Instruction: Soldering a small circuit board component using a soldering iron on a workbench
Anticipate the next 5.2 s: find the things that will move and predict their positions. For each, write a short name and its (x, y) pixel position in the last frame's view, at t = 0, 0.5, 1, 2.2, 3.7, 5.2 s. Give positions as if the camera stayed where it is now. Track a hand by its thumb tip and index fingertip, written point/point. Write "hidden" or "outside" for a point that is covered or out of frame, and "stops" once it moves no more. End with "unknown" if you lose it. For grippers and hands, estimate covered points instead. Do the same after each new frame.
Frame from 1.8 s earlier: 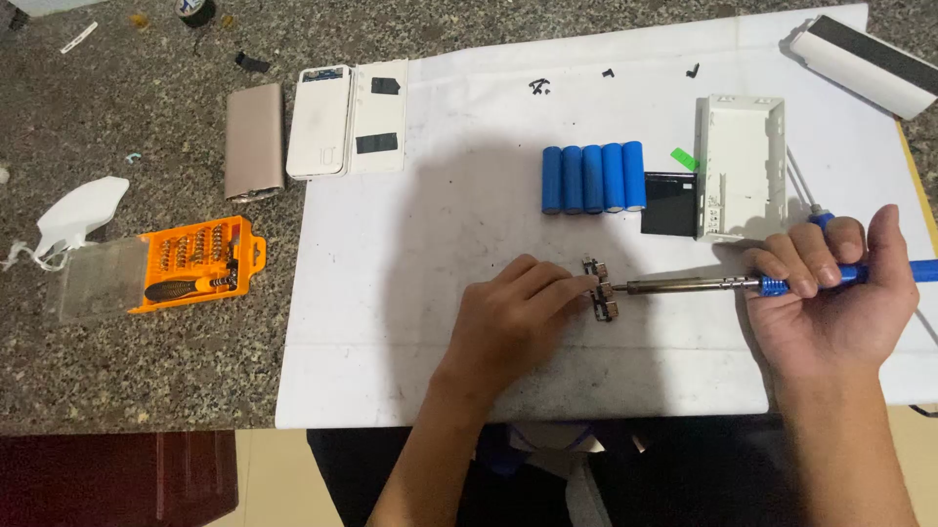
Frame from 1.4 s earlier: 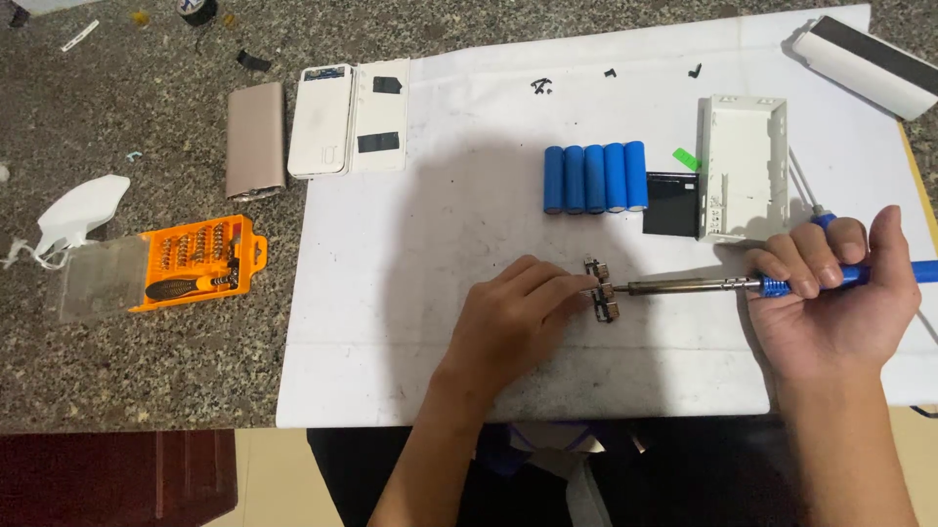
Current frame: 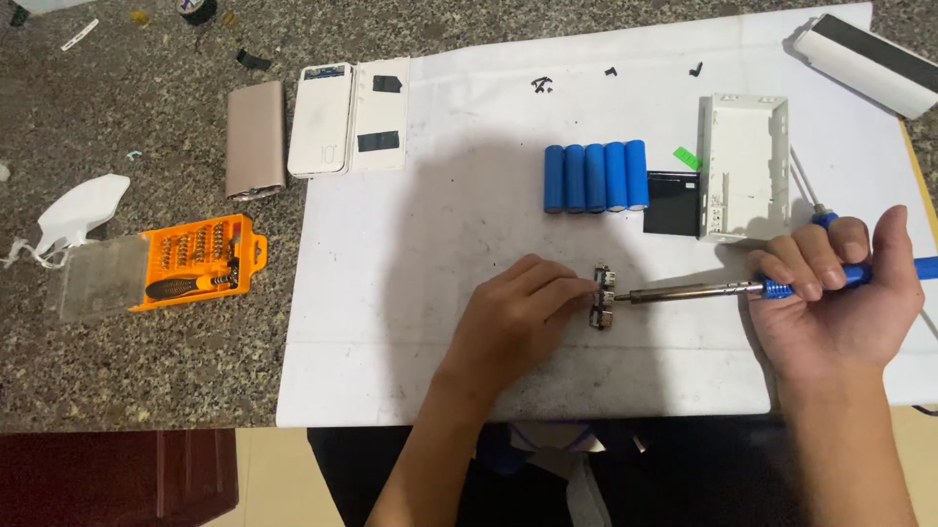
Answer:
right hand: (896, 205)/(855, 264) (911, 208)/(858, 267) (907, 209)/(857, 265) (908, 208)/(857, 265) (902, 211)/(851, 267) (927, 197)/(872, 258)

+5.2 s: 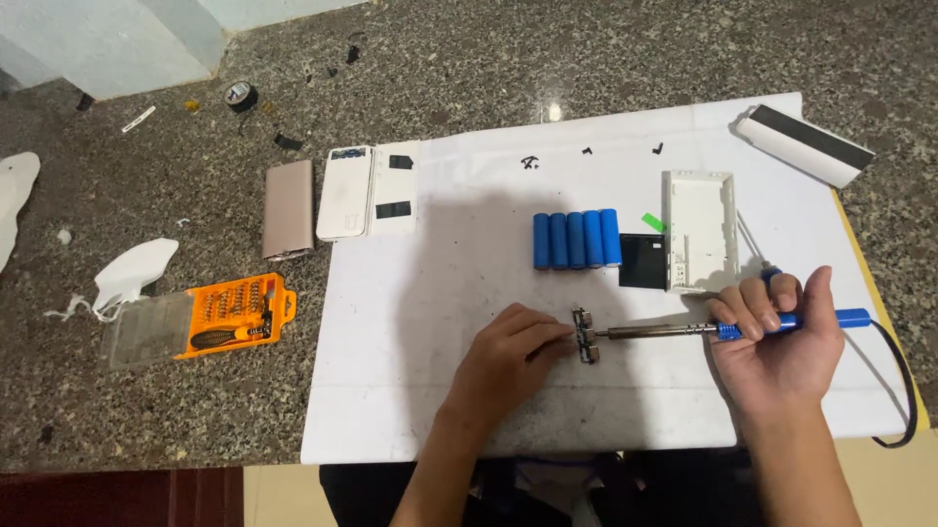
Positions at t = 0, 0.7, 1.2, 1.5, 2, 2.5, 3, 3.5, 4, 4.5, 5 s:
left hand: (567, 343)/(570, 330) (557, 337)/(572, 335) (566, 345)/(569, 336) (563, 346)/(570, 337) (566, 345)/(571, 340) (557, 345)/(569, 342) (551, 340)/(572, 341) (555, 338)/(569, 339) (557, 339)/(570, 340) (548, 337)/(570, 339) (546, 339)/(572, 336)

